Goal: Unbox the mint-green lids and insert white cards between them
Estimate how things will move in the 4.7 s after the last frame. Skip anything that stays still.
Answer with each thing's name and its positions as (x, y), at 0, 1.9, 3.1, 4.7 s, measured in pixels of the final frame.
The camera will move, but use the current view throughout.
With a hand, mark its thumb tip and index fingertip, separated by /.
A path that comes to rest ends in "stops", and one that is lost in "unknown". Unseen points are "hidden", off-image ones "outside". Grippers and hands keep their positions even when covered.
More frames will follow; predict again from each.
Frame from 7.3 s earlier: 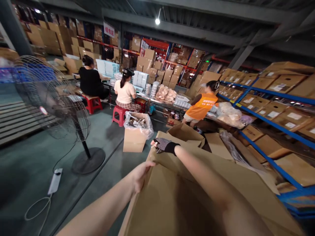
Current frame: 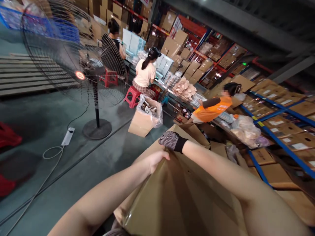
large cardboard box with plastic liner: (182, 193) (183, 192) (180, 186) (214, 221)
right hand: (164, 143)/(162, 143) (184, 132)/(178, 131) (174, 127)/(173, 128) unknown

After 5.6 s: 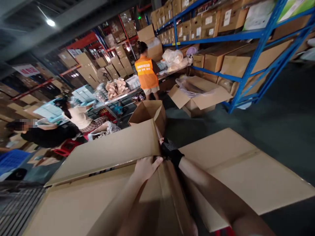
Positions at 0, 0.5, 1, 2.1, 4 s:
large cardboard box with plastic liner: (111, 184) (116, 175) (117, 175) (111, 186) outside
small box cutter: hidden (155, 128) hidden (162, 156) hidden
left hand: (159, 156)/(155, 159) (156, 164)/(152, 160) (159, 166)/(153, 161) (158, 160)/(155, 162) unknown
right hand: (160, 140)/(160, 142) (155, 123)/(153, 125) unknown

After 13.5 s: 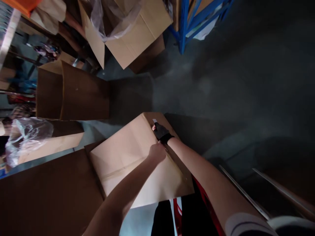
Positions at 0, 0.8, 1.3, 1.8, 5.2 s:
taped cardboard box: (138, 164) (136, 164) (137, 162) (138, 161) (120, 176)
left hand: (163, 152)/(163, 150) (162, 154)/(166, 152) (171, 163)/(177, 163) (167, 152)/(169, 146) unknown
right hand: (154, 128)/(154, 128) (172, 151)/(171, 152) unknown

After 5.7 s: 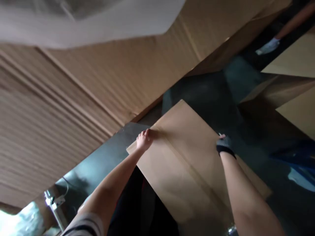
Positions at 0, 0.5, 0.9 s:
taped cardboard box: (190, 167) (211, 198) (204, 190)
left hand: (150, 140)/(148, 130) (161, 158)/(162, 148) (156, 154)/(159, 146)
right hand: (216, 131)/(215, 133) (202, 144)/(202, 144) (164, 143)/(165, 144)

